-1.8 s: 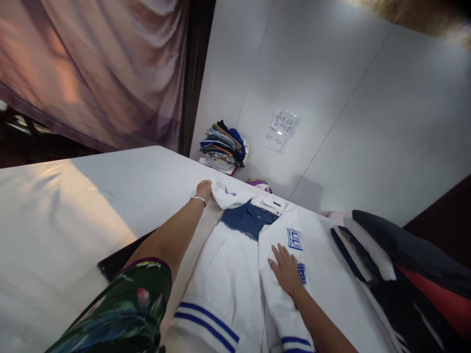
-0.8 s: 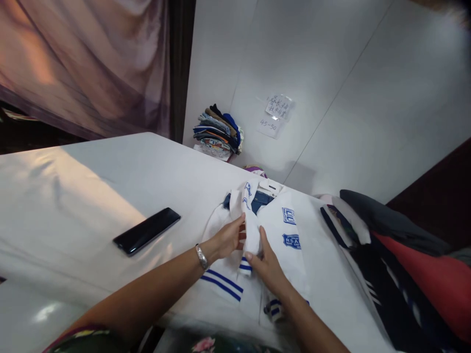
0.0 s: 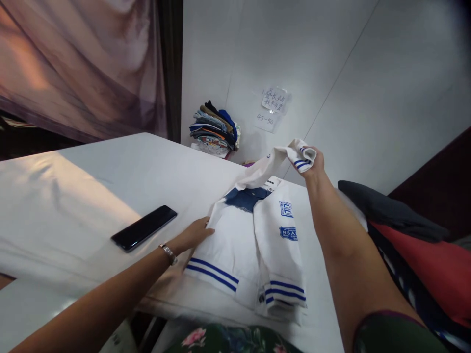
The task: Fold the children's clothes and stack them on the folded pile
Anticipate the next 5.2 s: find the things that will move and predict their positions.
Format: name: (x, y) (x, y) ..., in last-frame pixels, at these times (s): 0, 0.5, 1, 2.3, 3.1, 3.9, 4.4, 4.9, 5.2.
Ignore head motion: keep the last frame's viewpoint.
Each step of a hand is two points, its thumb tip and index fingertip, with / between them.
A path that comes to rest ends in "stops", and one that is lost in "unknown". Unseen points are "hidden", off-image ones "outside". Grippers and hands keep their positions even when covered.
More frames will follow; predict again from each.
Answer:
white children's jacket with blue stripes: (252, 235) (269, 229) (268, 234) (269, 233) (270, 234) (227, 239) (236, 233) (254, 253) (256, 251)
left hand: (216, 231)/(217, 225) (277, 251)/(274, 251) (251, 207)/(256, 217) (247, 236)/(233, 224) (245, 252)/(237, 228) unknown
right hand: (303, 147)/(302, 142) (332, 153)/(326, 150) (258, 236)/(259, 215) (305, 258)/(308, 249) (292, 267)/(298, 254) (295, 206)/(303, 207) (301, 205)/(301, 205) (361, 290)/(372, 284) (310, 240)/(312, 225)

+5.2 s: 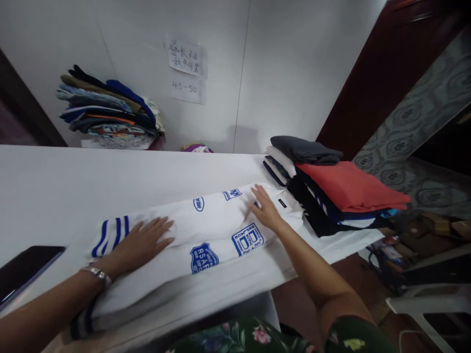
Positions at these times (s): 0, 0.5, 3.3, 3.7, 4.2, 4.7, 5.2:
right hand: (249, 204)/(250, 190) (235, 209)/(238, 198) (305, 227)/(299, 220) (276, 229)/(276, 218) (269, 190)/(266, 187) (257, 188)/(253, 182) (267, 196)/(263, 194)

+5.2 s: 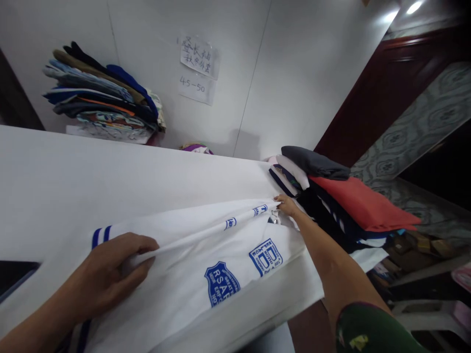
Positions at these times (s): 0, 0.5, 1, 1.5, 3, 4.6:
white children's jacket with blue stripes: (206, 257) (203, 256) (201, 257) (199, 256) (220, 251) (225, 258)
left hand: (148, 259)/(154, 253) (145, 224)/(135, 227) (139, 220)/(115, 229) (137, 220)/(113, 212) (143, 264)/(147, 238) (70, 310)/(45, 319)
right hand: (277, 206)/(273, 204) (268, 199)/(269, 198) (265, 198)/(268, 197) (263, 195)/(265, 188) (222, 248)/(219, 227) (204, 274)/(195, 261)

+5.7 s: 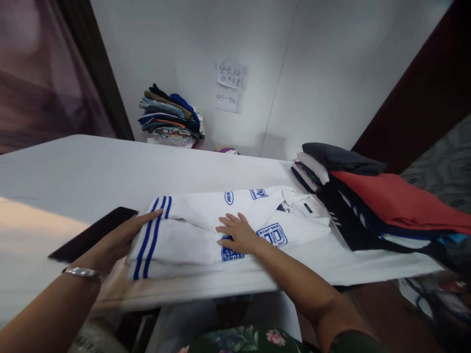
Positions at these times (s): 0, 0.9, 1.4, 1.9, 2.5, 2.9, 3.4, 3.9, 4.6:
white children's jacket with blue stripes: (232, 227) (222, 220) (264, 215) (272, 226) (270, 223) (279, 214) (277, 217) (278, 217) (274, 219)
right hand: (221, 244)/(217, 231) (224, 214)/(225, 201) (289, 180)/(269, 176) (310, 190)/(289, 191) (295, 207)/(290, 201) (313, 203)/(307, 195) (311, 208)/(307, 199) (289, 218)/(290, 207) (297, 202)/(300, 196)

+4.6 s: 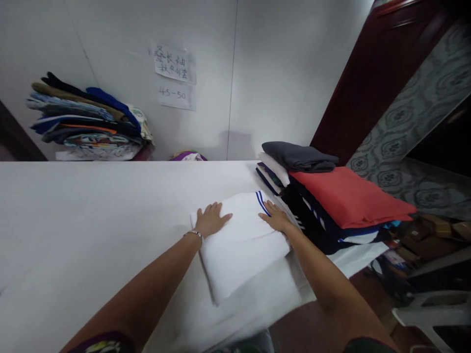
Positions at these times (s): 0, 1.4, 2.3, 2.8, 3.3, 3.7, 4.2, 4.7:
white children's jacket with blue stripes: (237, 238) (236, 239) (239, 236) (237, 233) (205, 244) (213, 244) (212, 245) (211, 247)
left hand: (231, 214)/(221, 205) (229, 214)/(219, 204) (207, 232)/(204, 227) (211, 224)/(201, 213) (176, 237)/(161, 224) (190, 271)/(184, 247) (189, 275)/(184, 250) (190, 275)/(186, 251)
right hand: (261, 213)/(264, 203) (261, 210)/(262, 197) (255, 257)/(252, 239) (273, 227)/(278, 219) (245, 253)/(248, 230) (218, 280)/(217, 256) (188, 224)/(192, 206) (196, 218)/(202, 204)

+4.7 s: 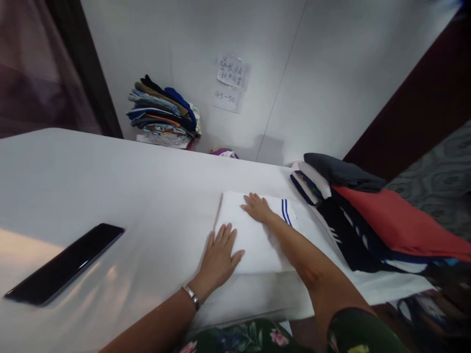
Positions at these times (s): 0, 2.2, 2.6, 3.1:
left hand: (240, 250)/(236, 231) (236, 226)/(234, 226) (232, 231)/(229, 230) (231, 236)/(221, 231)
right hand: (243, 206)/(246, 196) (304, 243)/(312, 235) (304, 234)/(305, 217) (306, 252)/(310, 238)

